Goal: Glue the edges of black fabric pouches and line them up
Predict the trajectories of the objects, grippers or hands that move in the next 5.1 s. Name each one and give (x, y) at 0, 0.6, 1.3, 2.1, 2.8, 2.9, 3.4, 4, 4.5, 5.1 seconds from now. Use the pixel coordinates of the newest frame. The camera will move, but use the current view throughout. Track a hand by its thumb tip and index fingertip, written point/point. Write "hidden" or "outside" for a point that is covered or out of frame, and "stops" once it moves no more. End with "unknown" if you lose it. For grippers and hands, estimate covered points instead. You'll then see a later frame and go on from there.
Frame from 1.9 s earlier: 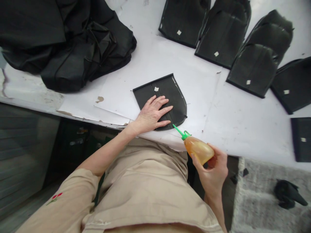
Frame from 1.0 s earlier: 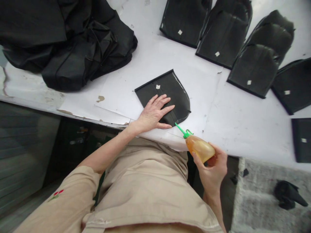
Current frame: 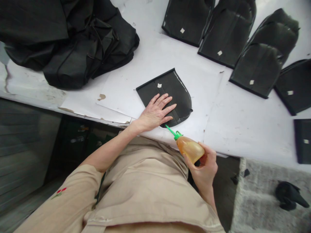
amber glue bottle with green nozzle: (190, 149) (191, 148) (221, 152) (212, 154) (207, 153) (207, 154) (207, 153) (208, 154) (200, 154) (189, 150)
black fabric pouch with white sticker: (167, 98) (167, 98) (169, 99) (171, 101) (172, 103) (173, 103) stops
left hand: (170, 117)/(175, 106) (169, 116)/(175, 107) (181, 113)/(180, 102) (181, 128)/(182, 105) (178, 126)/(182, 106) (178, 126)/(182, 106) (178, 126)/(182, 106) (180, 121)/(182, 106) (180, 120)/(182, 106) (167, 104)/(169, 97)
right hand: (183, 153)/(198, 144) (186, 153)/(198, 143) (224, 156)/(223, 148) (204, 157)/(223, 152) (195, 156)/(217, 152) (196, 157)/(218, 153) (196, 155)/(218, 152) (197, 156)/(218, 153) (191, 157)/(210, 152) (181, 154)/(198, 146)

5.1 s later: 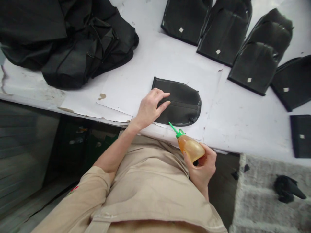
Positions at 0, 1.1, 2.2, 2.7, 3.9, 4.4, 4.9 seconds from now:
amber glue bottle with green nozzle: (190, 148) (170, 137) (280, 183) (291, 203) (281, 183) (239, 136) (217, 120)
black fabric pouch with white sticker: (175, 103) (175, 102) (186, 113) outside (298, 137) stops
left hand: (168, 103)/(170, 96) (151, 103)/(152, 98) (181, 105)/(183, 95) outside unknown
right hand: (183, 152)/(199, 144) (165, 143)/(177, 132) (305, 195)/(278, 177) outside/(281, 187) (302, 193)/(277, 177) (252, 138)/(242, 133) (221, 120)/(219, 116)

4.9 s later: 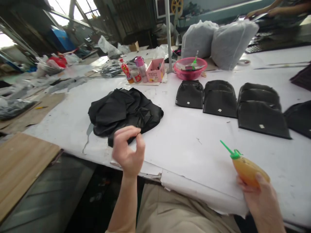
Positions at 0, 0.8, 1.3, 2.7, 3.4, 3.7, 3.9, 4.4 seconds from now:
amber glue bottle with green nozzle: (249, 171) (252, 172) (255, 173) (285, 191) (267, 185) (262, 182) (266, 185) (268, 185)
black fabric pouch with white sticker: hidden (170, 149) (189, 165) (187, 142) (186, 142) hidden hidden hidden
left hand: (140, 130)/(137, 125) (177, 158)/(176, 163) (187, 145)/(183, 150) (164, 120)/(163, 117) (187, 136)/(187, 136) unknown
right hand: (253, 171)/(249, 166) (257, 173)/(252, 166) (264, 175)/(252, 166) (306, 199)/(284, 185) (284, 189)/(270, 181) (287, 191)/(265, 182) (292, 194)/(265, 182) (291, 193)/(265, 182)

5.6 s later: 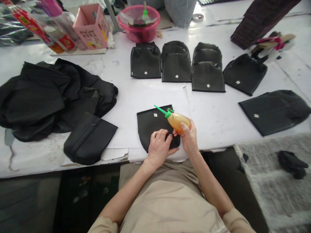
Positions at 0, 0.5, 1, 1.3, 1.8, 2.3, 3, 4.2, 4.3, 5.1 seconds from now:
amber glue bottle with green nozzle: (178, 122) (180, 124) (182, 124) (196, 126) (197, 121) (190, 113) (189, 110) (197, 123) (198, 125) (203, 138)
left hand: (176, 147)/(172, 136) (176, 144)/(173, 136) (156, 151)/(151, 137) (155, 146)/(151, 134) (166, 120)/(167, 114) stops
right hand: (180, 122)/(181, 122) (183, 123)/(182, 122) (184, 124)/(181, 121) (198, 126)/(196, 123) (193, 126)/(204, 117) (185, 117)/(195, 107) (182, 113)/(192, 104) (192, 127)/(202, 117) (193, 129)/(202, 119) (198, 143)/(208, 132)

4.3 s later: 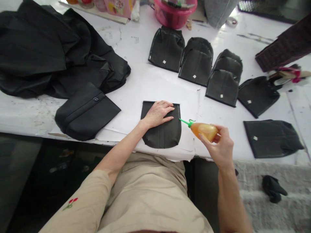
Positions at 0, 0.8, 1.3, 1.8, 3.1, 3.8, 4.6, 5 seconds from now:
amber glue bottle with green nozzle: (204, 131) (205, 145) (205, 149) (205, 156) (215, 161) (205, 160) stops
left hand: (172, 117)/(174, 110) (172, 117)/(174, 110) (172, 139)/(176, 130) (170, 140)/(175, 130) (172, 137)/(176, 128) (175, 133)/(178, 125) stops
right hand: (198, 134)/(209, 127) (200, 148)/(211, 140) (199, 153)/(211, 144) (200, 160)/(210, 151) (212, 162)/(219, 155) (199, 162)/(212, 155) (197, 164)/(214, 156) (195, 163)/(212, 155)

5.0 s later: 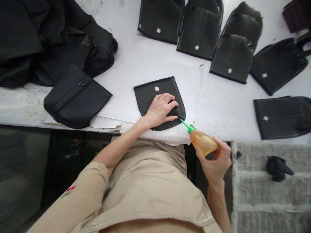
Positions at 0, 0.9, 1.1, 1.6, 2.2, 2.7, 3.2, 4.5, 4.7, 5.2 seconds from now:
amber glue bottle with green nozzle: (203, 142) (196, 146) (197, 147) (188, 147) (182, 147) (183, 147) (208, 144) (201, 144) stops
black fabric pouch with white sticker: (159, 104) (161, 102) (160, 101) (160, 101) (160, 101) (160, 101) (160, 101) (163, 97) stops
left hand: (175, 116)/(177, 106) (176, 114)/(177, 104) (166, 122)/(171, 110) (163, 120)/(167, 110) (162, 118)/(167, 110) (162, 115)/(167, 110) (155, 122)/(161, 113) (173, 115)/(171, 108) stops
right hand: (195, 146)/(213, 138) (189, 150)/(205, 140) (190, 150)/(206, 141) (183, 151)/(196, 141) (177, 152)/(189, 140) (180, 151)/(190, 141) (214, 144)/(206, 136) (191, 148)/(211, 142) stops

